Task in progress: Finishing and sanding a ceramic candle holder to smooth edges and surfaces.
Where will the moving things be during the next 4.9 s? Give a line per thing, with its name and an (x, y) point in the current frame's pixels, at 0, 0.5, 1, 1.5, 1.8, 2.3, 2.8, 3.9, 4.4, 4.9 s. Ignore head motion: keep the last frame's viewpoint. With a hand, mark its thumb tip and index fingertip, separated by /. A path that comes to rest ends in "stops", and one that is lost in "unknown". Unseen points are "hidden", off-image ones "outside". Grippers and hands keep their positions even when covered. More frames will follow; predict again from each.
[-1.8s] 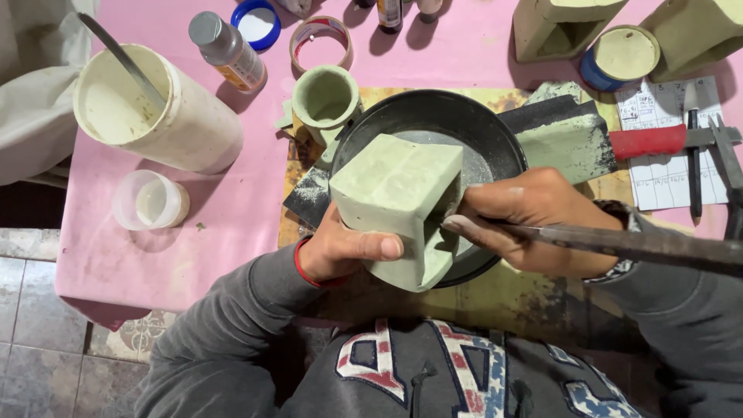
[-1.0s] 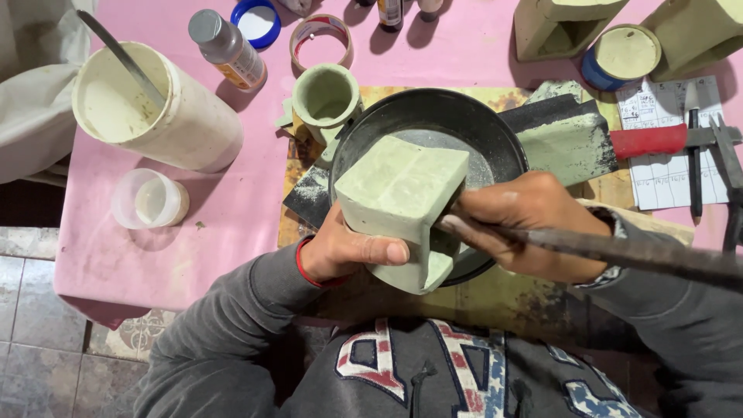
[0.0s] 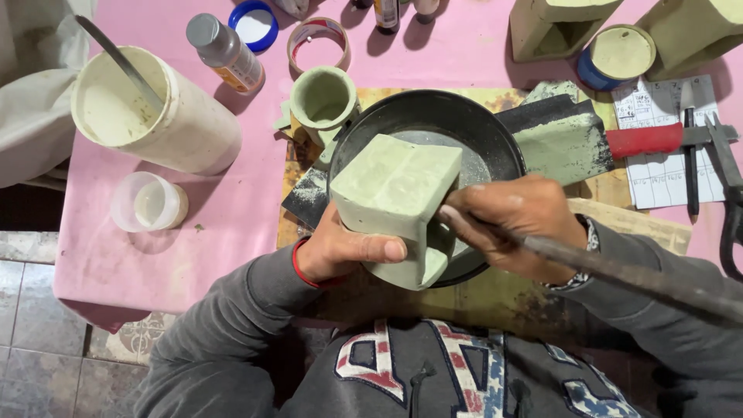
pale green square ceramic candle holder: (397, 207) (394, 206) (389, 201) (390, 204) (391, 204) (444, 211) (431, 195) (440, 165) (403, 163) (387, 165)
knife with dark wooden handle: (592, 265) (587, 266) (598, 244) (613, 224) (615, 222) (627, 220) (679, 167) (536, 187) (718, 99) (589, 222)
left hand: (396, 250)/(419, 177) (388, 236)/(412, 180) (380, 231)/(404, 174) (377, 224)/(403, 167) (378, 221)/(402, 168) (410, 241)/(446, 159) (396, 230)/(450, 126) (413, 217)/(446, 87) (364, 136)/(413, 110) (329, 161)/(420, 122)
right hand: (446, 212)/(449, 210) (440, 225)/(453, 224) (465, 214)/(469, 205) (480, 189)/(480, 190) (486, 183)/(484, 187) (577, 205)/(568, 195) (565, 215)/(584, 189) (606, 183)/(604, 181) (671, 159)/(640, 169) (620, 229)/(613, 216)

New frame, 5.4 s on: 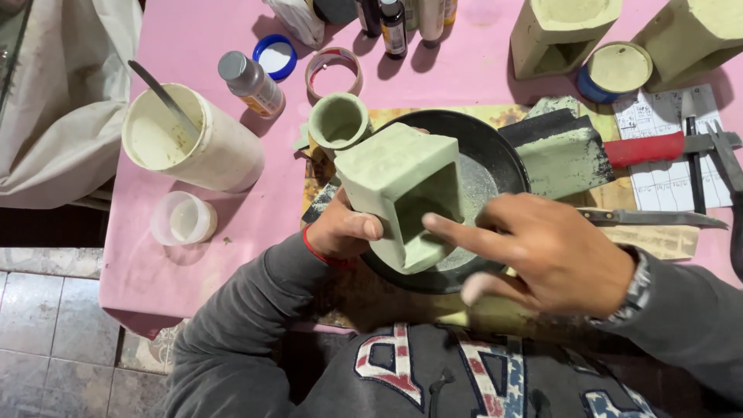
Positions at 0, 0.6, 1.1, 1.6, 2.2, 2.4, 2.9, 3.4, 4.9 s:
pale green square ceramic candle holder: (402, 195) (401, 195) (402, 195) (397, 198) (399, 221) (395, 224) (412, 209) (411, 190) (456, 173)
black sandpaper sheets coated in green dust: (560, 156) (560, 156) (556, 161) (576, 130) (554, 176) (601, 146) (619, 215) (585, 184) (615, 176)
round black pan: (439, 202) (439, 202) (439, 202) (439, 202) (439, 202) (439, 202) (439, 202) (439, 202) (457, 191)
left hand: (374, 226)/(410, 153) (388, 218)/(408, 150) (348, 156)/(415, 150) (352, 165)/(390, 158) (346, 163)/(399, 166) (342, 160)/(404, 166) (373, 180)/(421, 153) (356, 136)/(444, 151) (419, 133)/(471, 132)
right hand: (466, 288)/(439, 215) (488, 281)/(446, 209) (590, 169)/(609, 149) (631, 90)/(624, 90) (576, 165)/(576, 152) (626, 141)/(638, 103) (637, 212)/(624, 176) (582, 168)/(583, 133) (511, 287)/(506, 113)

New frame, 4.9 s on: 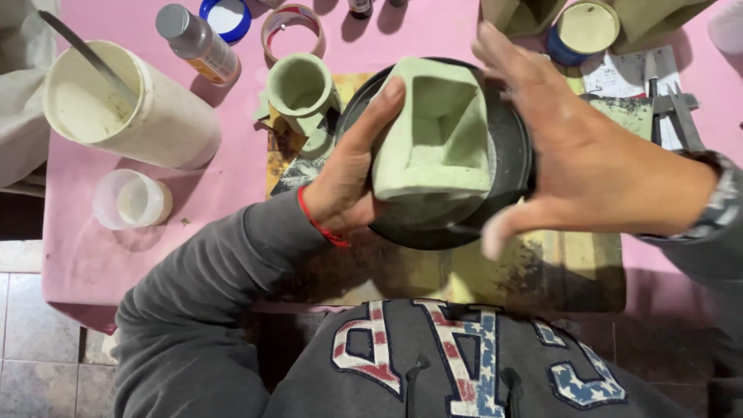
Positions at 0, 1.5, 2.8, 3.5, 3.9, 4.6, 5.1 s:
pale green square ceramic candle holder: (432, 134) (382, 127) (404, 159) (409, 163) (406, 166) (396, 160) (390, 154)
small folded piece of sandpaper: hidden (470, 138) (483, 158) (468, 178) (452, 190) (479, 176) (453, 177)
left hand: (390, 87)/(447, 87) (372, 132)/(391, 76) (408, 155)/(415, 110) (423, 181)/(402, 99) (418, 183)/(400, 99) (401, 171)/(387, 90) (405, 177)/(379, 79)
right hand: (495, 256)/(494, 52) (459, 155)/(467, 130) (485, 179)/(494, 177) (490, 197)/(482, 180) (475, 202)/(471, 183) (512, 182)/(495, 165) (488, 184)/(467, 167)

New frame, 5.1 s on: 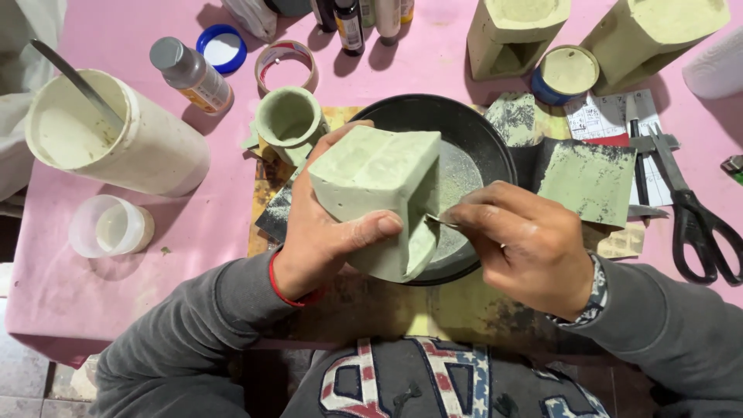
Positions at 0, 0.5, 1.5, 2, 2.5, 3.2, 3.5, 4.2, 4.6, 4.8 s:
pale green square ceramic candle holder: (380, 200) (383, 202) (396, 204) (407, 203) (387, 193) (392, 192) (380, 189) (388, 198) (374, 199) (368, 195)
small folded piece of sandpaper: (439, 221) (435, 220) hidden hidden hidden hidden hidden hidden (466, 198) (467, 213)
left hand: (394, 225)/(370, 129) (403, 232)/(372, 136) (426, 253)/(380, 138) (438, 260)/(386, 141) (425, 242)/(367, 130) (427, 241)/(370, 132) (418, 240)/(361, 131) (416, 245)/(368, 129) (364, 242)/(367, 117) (354, 243)/(362, 115)
right hand: (473, 228)/(452, 212) (468, 231)/(449, 215) (465, 247)/(442, 221) (445, 252)/(432, 219) (451, 232)/(435, 206) (442, 245)/(437, 227) (473, 221)/(453, 196) (446, 230)/(431, 206) (480, 211)/(467, 193) (477, 231)/(468, 234)

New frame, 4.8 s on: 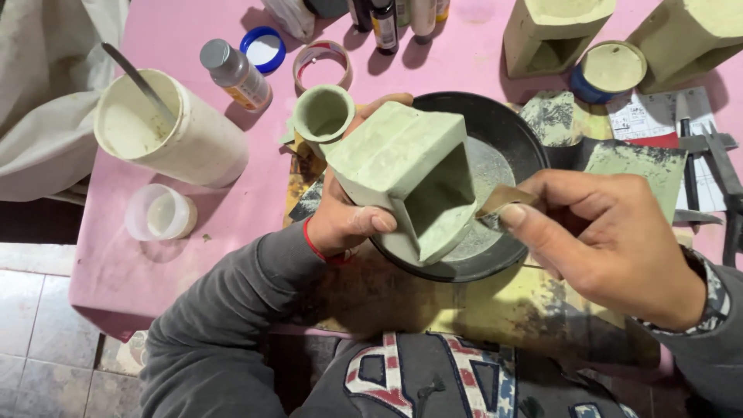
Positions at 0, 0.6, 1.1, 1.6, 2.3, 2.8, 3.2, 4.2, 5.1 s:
pale green square ceramic candle holder: (403, 180) (421, 176) (414, 171) (417, 168) (403, 158) (402, 155) (399, 156) (408, 167) (440, 203)
small folded piece of sandpaper: (502, 203) (469, 218) (472, 183) (469, 202) (459, 206) (457, 203) (455, 212) (491, 184) (452, 254)
left hand: (388, 224)/(400, 103) (444, 246)/(400, 116) (449, 230)/(390, 116) (446, 225)/(392, 112) (436, 204)/(379, 103) (431, 188)/(375, 100) (428, 181)/(372, 104) (433, 191)/(391, 112) (415, 170)/(456, 150)
right hand: (511, 221)/(501, 225) (464, 216)/(468, 233) (463, 198)/(467, 205) (463, 213)/(468, 214) (465, 215)/(466, 213) (467, 208)/(470, 205) (467, 211)/(472, 206) (504, 184)/(510, 177) (491, 250)/(469, 249)

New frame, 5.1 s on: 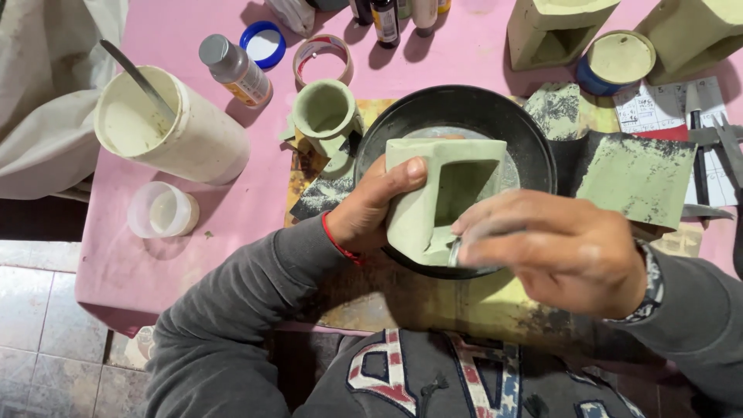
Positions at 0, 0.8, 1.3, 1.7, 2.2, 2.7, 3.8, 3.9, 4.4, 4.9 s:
pale green square ceramic candle holder: (443, 197) (435, 191) (426, 184) (421, 181) (422, 180) (424, 187) (424, 192) (418, 191) (397, 186) (389, 187)
small folded piece of sandpaper: (456, 250) (444, 246) (464, 215) (457, 228) (467, 207) hidden (524, 183) (515, 189) (482, 222) (476, 231)
left hand: (417, 165)/(459, 144) (425, 161)/(451, 140) (426, 155)/(446, 139) (421, 150)/(438, 137) (422, 150)/(441, 137) (433, 157)/(446, 146) (391, 174)/(440, 118) (378, 177)/(435, 112) (340, 180)/(418, 100) (311, 163)/(408, 99)
right hand: (496, 245)/(473, 245) (483, 256)/(451, 243) (481, 235)/(464, 216) (486, 252)/(465, 228) (473, 236)/(465, 217) (480, 228)/(455, 225) (540, 178)/(537, 167) (526, 194)/(527, 181) (498, 219)/(491, 204) (488, 222)/(486, 209)

